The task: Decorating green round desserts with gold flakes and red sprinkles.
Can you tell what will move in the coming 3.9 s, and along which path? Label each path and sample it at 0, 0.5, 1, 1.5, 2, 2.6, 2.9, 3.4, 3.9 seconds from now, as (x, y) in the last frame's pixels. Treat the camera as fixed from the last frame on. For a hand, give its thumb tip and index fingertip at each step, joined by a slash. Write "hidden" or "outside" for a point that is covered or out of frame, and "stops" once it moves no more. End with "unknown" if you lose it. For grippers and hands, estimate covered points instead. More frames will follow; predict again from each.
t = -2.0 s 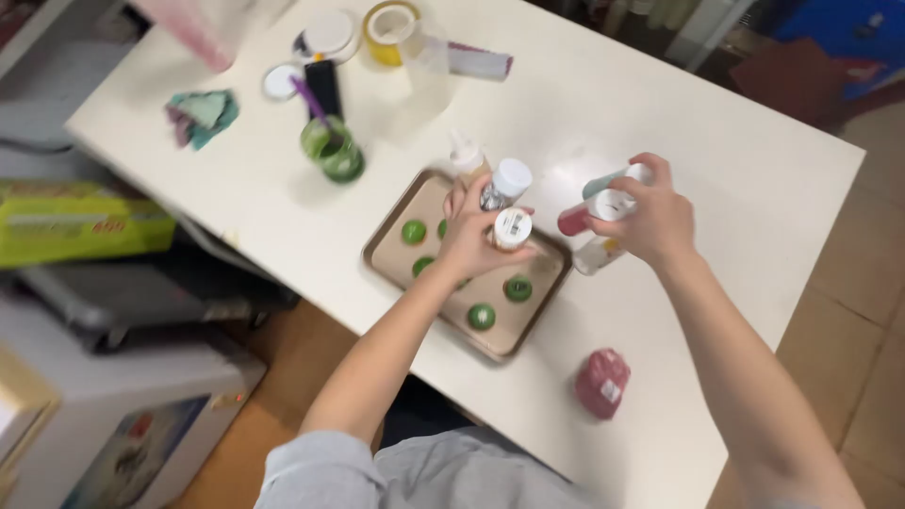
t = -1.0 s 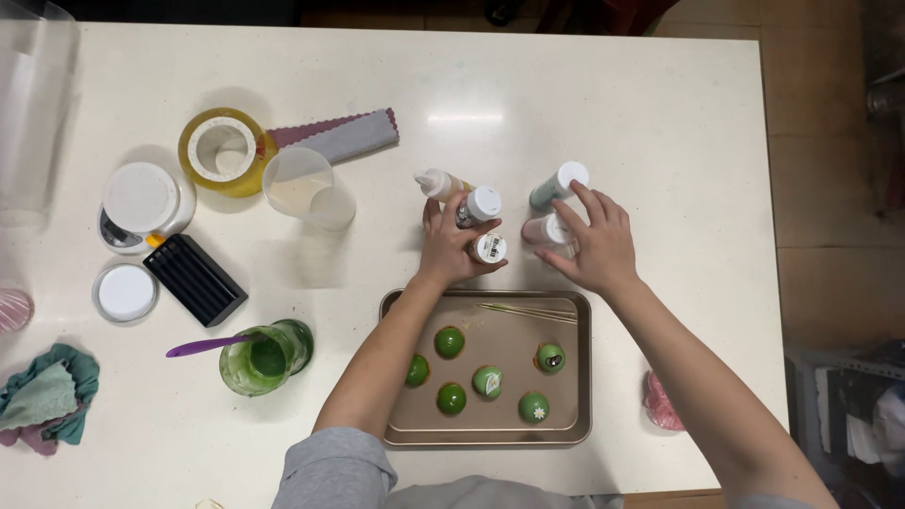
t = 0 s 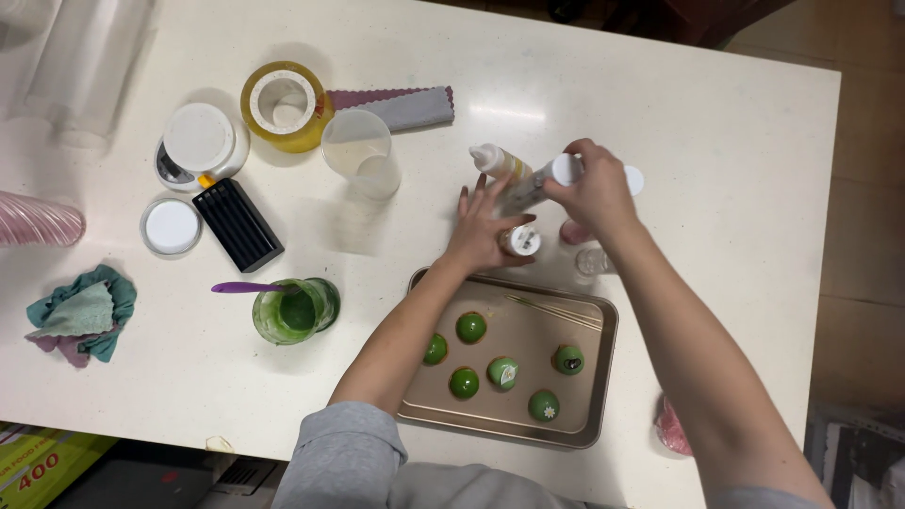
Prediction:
clear jar of gold flakes: (518, 242) (495, 224) (464, 213) (502, 289) (490, 506) outside (428, 492) (450, 440) (420, 466)
white jar cap with barcode label: (525, 240) (500, 217) (464, 203) (474, 246) (456, 480) outside (403, 483) (351, 372) (284, 370)
gold dust squeeze bottle: (498, 163) (468, 118) (513, 139) (477, 190) stops
small white nozzle cap: (477, 151) (424, 131) (520, 113) (493, 170) (493, 170) (493, 170) (493, 170) hidden hidden
left hand: (530, 264)/(534, 220) (520, 241)/(510, 214) (492, 218)/(480, 209) (480, 284)/(509, 250) (489, 461)/(477, 441) outside/(474, 465) (426, 496)/(436, 439) (367, 379)/(354, 348) outside/(438, 435)
right hand: (545, 182)/(567, 153) (495, 137)/(505, 102) (500, 168)/(513, 140) (524, 289)/(510, 271) outside/(490, 468) outside/(471, 476) (421, 501)/(424, 451) (418, 460)/(437, 423) (409, 473)/(415, 427)

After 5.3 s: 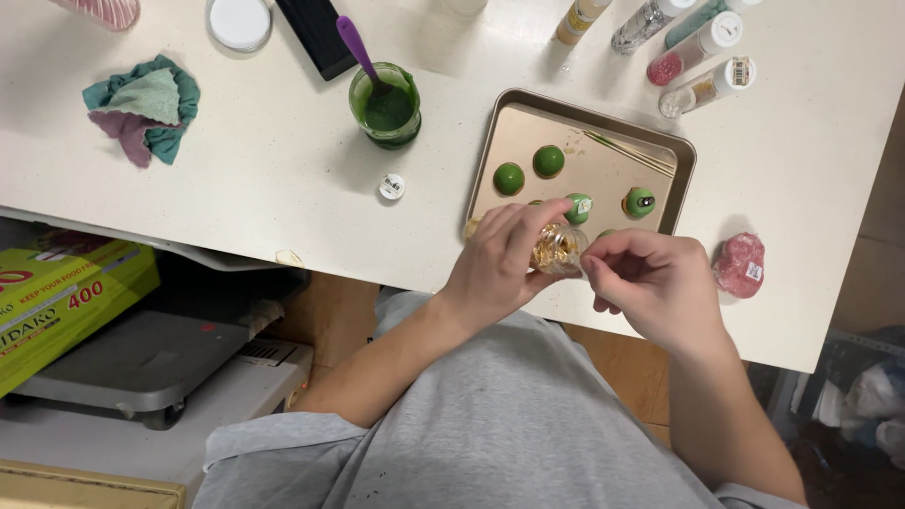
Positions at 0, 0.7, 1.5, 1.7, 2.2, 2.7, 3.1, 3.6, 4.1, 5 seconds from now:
clear jar of gold flakes: (540, 245) (526, 241) (491, 217) (449, 196) (457, 196) stops
small piece of gold leaf: hidden hidden (562, 234) (559, 227) (583, 233) (586, 250) (593, 255) (511, 220) (463, 185) hidden
left hand: (575, 272)/(566, 198) (561, 258)/(581, 202) (522, 241)/(506, 190) (475, 212)/(452, 176) (467, 239)/(457, 213) (569, 257)/(580, 247) (578, 255)/(587, 247) (473, 224)/(475, 207) (435, 208)/(429, 179) (443, 192)/(448, 193)
right hand: (588, 263)/(586, 265) (578, 266)/(579, 261) (570, 235)/(570, 240) (568, 227)/(567, 234) (594, 233)/(593, 239) (600, 252)/(597, 258) (605, 258)/(601, 261) (522, 219)/(522, 223) (468, 191)/(472, 185) (551, 214)/(548, 211)

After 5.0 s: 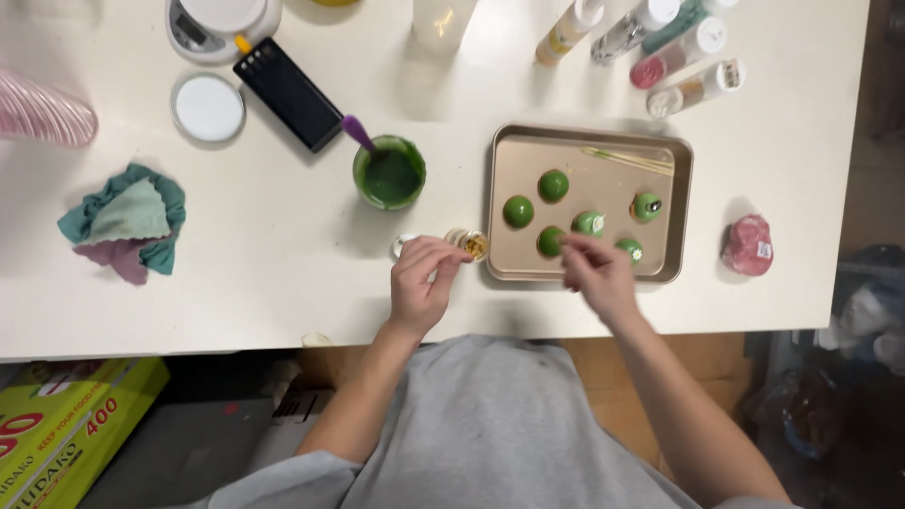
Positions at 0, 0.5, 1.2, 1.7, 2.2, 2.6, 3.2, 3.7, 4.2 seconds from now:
gold dust squeeze bottle: (567, 33) (575, 50) (706, 308) (803, 364) (867, 365) (881, 339) outside (883, 321) (815, 347)
small white nozzle cap: hidden (596, 25) (737, 308) (834, 356) (891, 350) outside outside outside (851, 314)
left hand: (458, 255)/(464, 255) (478, 281)/(474, 258) (658, 305)/(694, 278) (731, 358)/(774, 334) (793, 365)/(841, 335) (808, 339)/(850, 311) (900, 301)/outside (811, 321)/(825, 297) (757, 336)/(787, 314)
right hand: (561, 251)/(557, 247) (560, 54)/(586, 29) (734, 290)/(735, 314) (821, 366)/(812, 349) (881, 363)/(868, 343) outside outside outside/(904, 274) (844, 323)/(845, 334)

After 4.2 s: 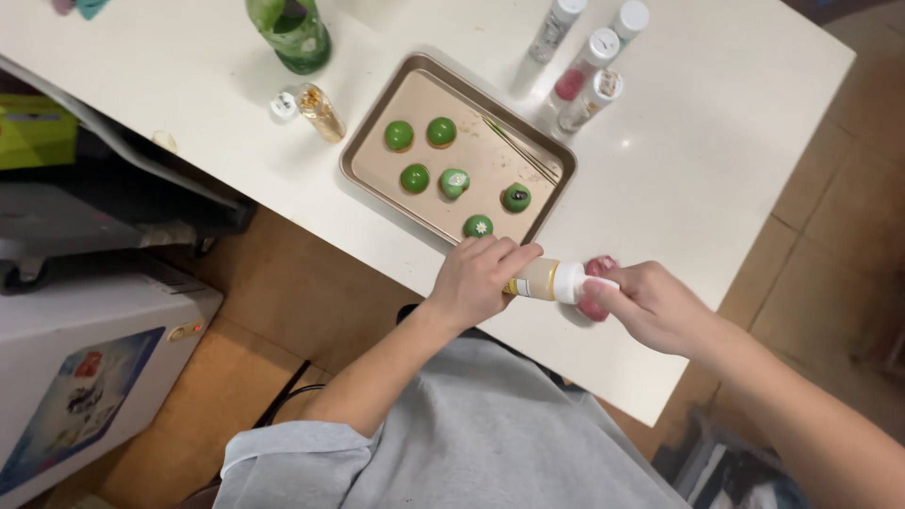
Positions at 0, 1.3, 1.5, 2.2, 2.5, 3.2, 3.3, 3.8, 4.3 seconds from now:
gold dust squeeze bottle: (540, 280) (525, 270) (519, 274) (459, 248) (465, 249) (533, 242) (531, 233) (517, 237) (544, 235)
small white nozzle cap: (602, 286) (574, 264) (577, 275) (483, 251) (499, 253) (585, 253) (662, 244) (574, 271) hidden
left hand: (516, 280)/(538, 249) (490, 281)/(509, 248) (497, 280)/(514, 247) (470, 273)/(475, 228) (478, 275)/(486, 237) (552, 272)/(553, 230) (555, 261)/(548, 218) (543, 257)/(537, 225) (533, 200)/(546, 201)
right hand: (590, 287)/(596, 312) (584, 251)/(622, 285) (566, 284)/(585, 278) (483, 241)/(490, 268) (502, 271)/(505, 249) (589, 268)/(593, 252) (650, 255)/(663, 241) (566, 281)/(574, 264) (539, 251)/(558, 231)

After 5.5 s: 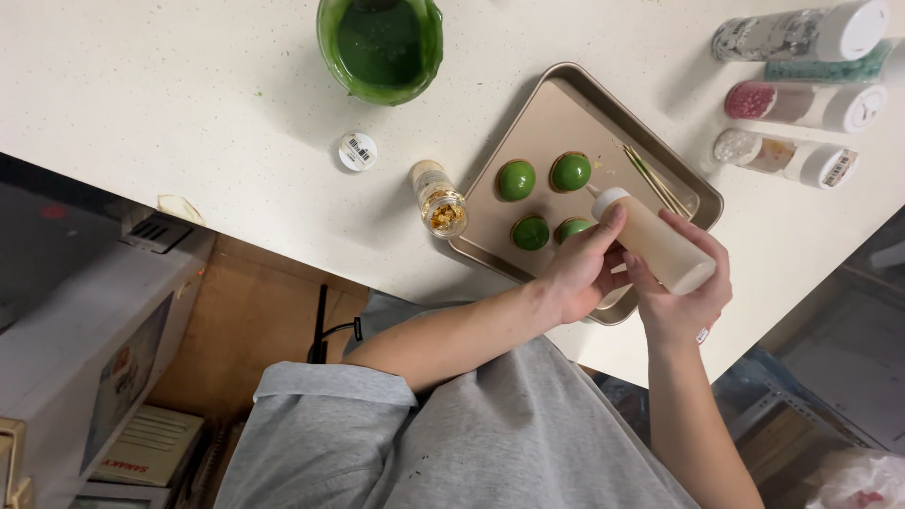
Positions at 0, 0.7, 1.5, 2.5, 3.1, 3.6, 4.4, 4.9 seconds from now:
gold dust squeeze bottle: (655, 242) (653, 240) (657, 241) (660, 310) (637, 369) (613, 381) (342, 209) (332, 215)
green dome dessert: (570, 171) (570, 171) (570, 171) (570, 171) (570, 171) (570, 171) (570, 171) (594, 176)
left hand: (614, 210)/(639, 220) (621, 214)/(641, 224) (628, 214)/(641, 223) (704, 375)/(695, 308) (678, 424)/(676, 376) (631, 411)/(645, 372) (390, 231)/(357, 176) (343, 282)/(292, 214)
right hand: (629, 249)/(681, 226) (626, 243)/(672, 226) (633, 245)/(683, 225) (661, 325)/(608, 305) (659, 405)/(666, 369) (615, 430)/(647, 401) (575, 220)/(658, 176) (564, 193)/(632, 139)

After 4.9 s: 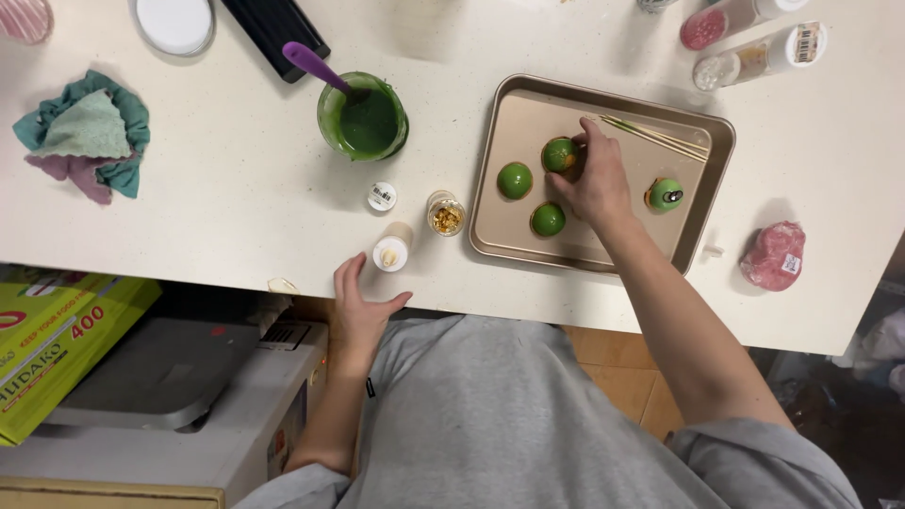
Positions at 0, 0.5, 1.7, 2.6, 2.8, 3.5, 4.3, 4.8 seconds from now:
green dome dessert: (560, 156) (564, 160) (666, 278) (771, 247) (769, 243) (736, 241) (717, 238) (743, 235)
left hand: (408, 295)/(361, 255) (417, 334)/(387, 306) (652, 309)/(642, 232) (744, 276)/(748, 204) (744, 268)/(751, 204) (727, 278)/(729, 206) (711, 277)/(707, 205) (726, 275)/(720, 206)
right hand: (553, 178)/(584, 120) (555, 182)/(593, 125) (680, 320)/(745, 230) (753, 337)/(850, 243) (756, 325)/(855, 239) (780, 291)/(787, 267) (766, 289)/(776, 219) (747, 269)/(766, 207)

